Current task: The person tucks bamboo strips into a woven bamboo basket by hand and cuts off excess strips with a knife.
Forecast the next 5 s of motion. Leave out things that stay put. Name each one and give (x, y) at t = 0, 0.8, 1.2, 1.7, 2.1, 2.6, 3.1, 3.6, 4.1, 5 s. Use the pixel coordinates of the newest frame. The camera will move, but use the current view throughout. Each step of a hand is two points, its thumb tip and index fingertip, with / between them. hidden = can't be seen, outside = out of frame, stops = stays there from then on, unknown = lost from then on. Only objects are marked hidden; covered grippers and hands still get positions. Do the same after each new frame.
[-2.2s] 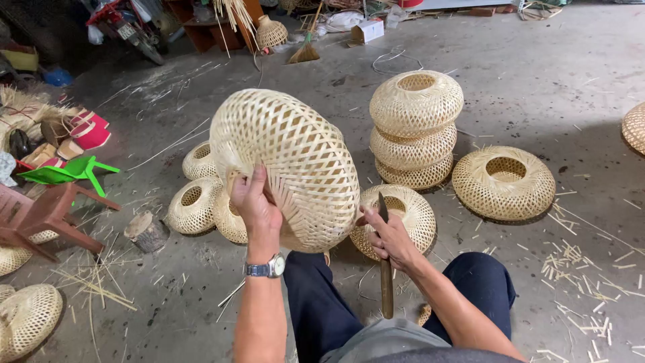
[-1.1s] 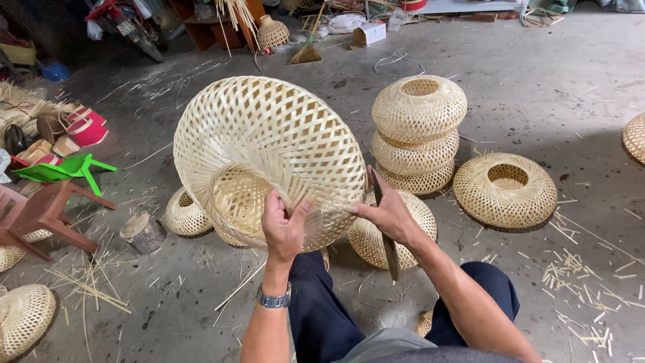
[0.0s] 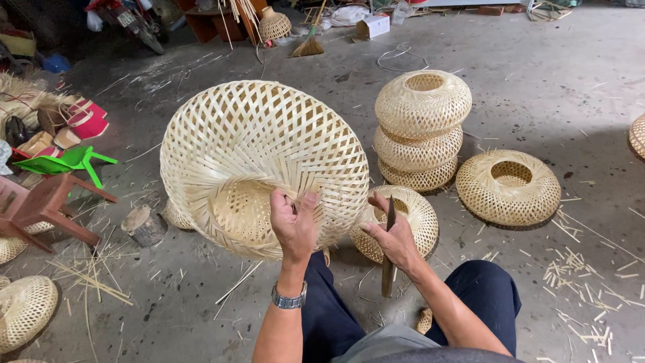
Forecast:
round woven bamboo basket: (265, 169) (299, 169) (297, 183) (284, 180) (295, 195) (292, 155) (313, 148) (344, 157) (345, 140) (314, 175)
long wooden-handled knife: (388, 246) (424, 229) (416, 228) (412, 228) (420, 245) (414, 247) (417, 252) (422, 249) (417, 254) (416, 257)
left hand: (312, 194)/(302, 188) (356, 230)/(354, 231) (367, 250)/(368, 242) (354, 247)/(349, 250) (309, 232)/(306, 218) (343, 236)/(336, 228) (374, 243)/(379, 226) (384, 255)/(397, 237) (385, 246)/(400, 231) (335, 215)/(337, 209)
right hand: (362, 224)/(375, 191) (394, 230)/(418, 165) (387, 230)/(406, 174) (382, 236)/(415, 164) (385, 225)/(387, 196) (402, 225)/(403, 229) (410, 226)/(407, 223) (411, 231)/(412, 225) (413, 228)/(412, 234) (407, 237)/(404, 219)

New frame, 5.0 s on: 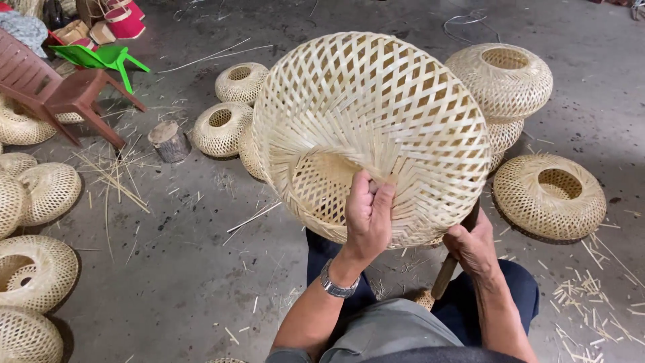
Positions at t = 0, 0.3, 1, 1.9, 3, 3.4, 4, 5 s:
round woven bamboo basket: (371, 139) (380, 185) (357, 187) (354, 181) (350, 183) (344, 160) (334, 149) (344, 161)
long wooden-handled knife: (457, 250) (468, 245) hidden (446, 219) (441, 285) (475, 261) (460, 236) (457, 234)
left hand: (389, 186)/(389, 181) (407, 182)/(384, 165) (283, 168)/(299, 165) (260, 180)/(280, 173) (364, 244)/(339, 193) (378, 220)/(336, 173) (379, 213)/(336, 171) (380, 219)/(337, 174)
right hand: (454, 227)/(451, 208) (473, 202)/(470, 187) (494, 198)/(452, 186) (438, 175)/(433, 184) (444, 239)/(430, 247) (445, 231)/(449, 207) (405, 226)/(415, 185) (417, 211)/(413, 182)

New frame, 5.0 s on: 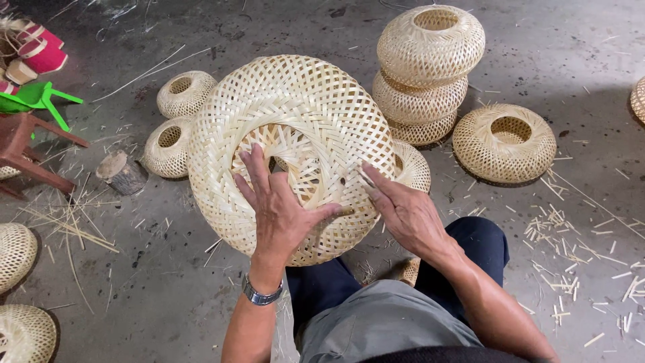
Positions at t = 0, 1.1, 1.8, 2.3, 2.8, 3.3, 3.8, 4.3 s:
round woven bamboo basket: (291, 159) (262, 115) (282, 144) (266, 153) (268, 162) (284, 174) (287, 172) (297, 175)
long wooden-handled knife: (413, 210) (425, 207) (416, 221) (397, 222) (382, 231) (395, 215) (419, 210) (415, 208)
left hand: (340, 210)/(287, 174) (333, 204)/(286, 165) (331, 202)/(273, 166) (331, 200)/(274, 178) (326, 209)/(274, 194) (320, 239)/(274, 215) (282, 221)/(255, 198) (277, 226)/(263, 194)
right hand: (372, 195)/(363, 167) (367, 207)/(369, 152) (379, 205)/(378, 175) (361, 210)/(361, 179) (334, 220)/(326, 184) (363, 202)/(377, 161) (385, 192)/(379, 162) (377, 199)/(364, 151)

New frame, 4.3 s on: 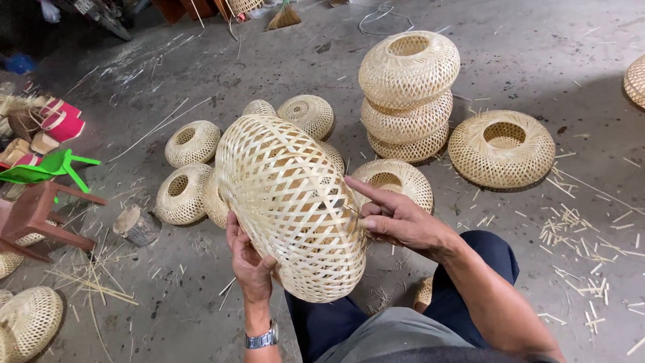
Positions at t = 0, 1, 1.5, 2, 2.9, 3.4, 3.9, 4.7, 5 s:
round woven bamboo basket: (290, 207) (288, 208) (287, 212) (265, 208) (244, 207) (255, 215) (257, 216) (256, 217) (273, 221)
long wooden-handled knife: (403, 227) (414, 216) (403, 221) (403, 249) (373, 234) (357, 232) (369, 223) (390, 212) (390, 208)
left hand: (275, 259)/(260, 228) (270, 255)/(258, 228) (268, 252)/(256, 229) (282, 231)/(252, 229) (290, 244)/(260, 242) (299, 250)/(267, 246) (310, 251)/(266, 250) (313, 253)/(271, 250) (313, 260)/(275, 252)
right hand: (364, 222)/(348, 177) (371, 203)/(358, 176) (358, 213)/(342, 182) (370, 213)/(366, 190) (330, 224)/(332, 188) (312, 234)/(314, 205) (329, 219)/(319, 194) (330, 220)/(307, 198) (339, 224)/(313, 203)

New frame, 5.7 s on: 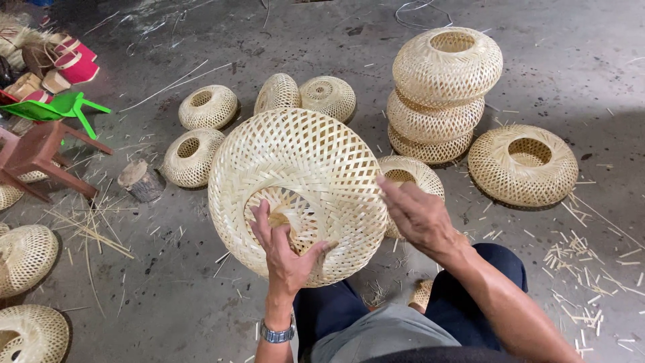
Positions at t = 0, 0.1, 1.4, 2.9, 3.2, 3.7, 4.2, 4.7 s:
round woven bamboo basket: (297, 197) (297, 196) (299, 196) (299, 197) (299, 197) (297, 196) (295, 198) (275, 178)
long wooden-handled knife: (423, 219) (441, 214) (430, 206) (437, 209) (440, 209) (413, 213) (428, 206) (412, 236)
left hand: (327, 244)/(292, 228) (327, 244)/(291, 229) (331, 249)/(294, 231) (332, 248)/(295, 232) (332, 248)/(297, 232) (331, 247)/(293, 231) (323, 253)/(287, 240) (328, 228)/(279, 219)
right hand: (382, 208)/(372, 184) (404, 182)/(399, 165) (393, 177)/(390, 149) (368, 206)/(361, 169) (365, 206)/(359, 168) (365, 200)/(352, 175) (390, 177)/(391, 151) (382, 207)/(384, 171)

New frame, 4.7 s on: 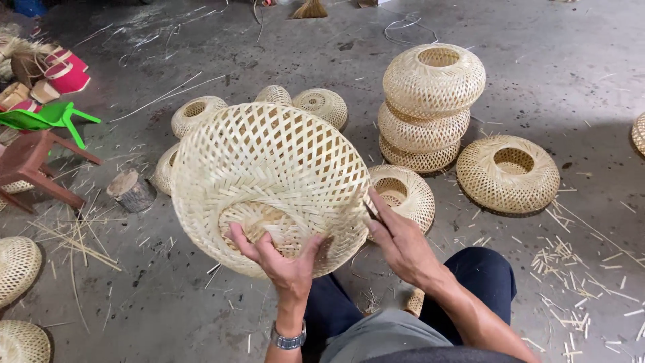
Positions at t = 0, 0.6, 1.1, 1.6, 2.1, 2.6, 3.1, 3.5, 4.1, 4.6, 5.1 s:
round woven bamboo basket: (270, 191) (270, 192) (284, 181) (307, 165) (297, 161) (295, 163) (317, 176) (320, 175) (303, 173) (311, 157) (311, 163)
long wooden-handled knife: (405, 247) (388, 243) (421, 229) (445, 230) (429, 218) (429, 221) (441, 215) (440, 220) (477, 202) (435, 224) (436, 220)
left hand: (322, 240)/(273, 232) (326, 236)/(274, 234) (334, 221)/(284, 217) (342, 217)/(299, 204) (356, 215)/(304, 202) (358, 217)/(305, 204) (355, 226)/(307, 203) (358, 225)/(313, 203) (350, 226)/(312, 201) (367, 208)/(316, 197) (364, 211)/(313, 198)
right hand: (375, 219)/(376, 184) (354, 217)/(352, 186) (410, 187)/(408, 176) (415, 202)/(429, 165) (383, 201)/(394, 156) (378, 196)/(375, 158) (389, 207)/(376, 175) (394, 205)/(383, 174) (411, 198)/(381, 176) (381, 205)/(371, 170) (396, 195)/(406, 148)

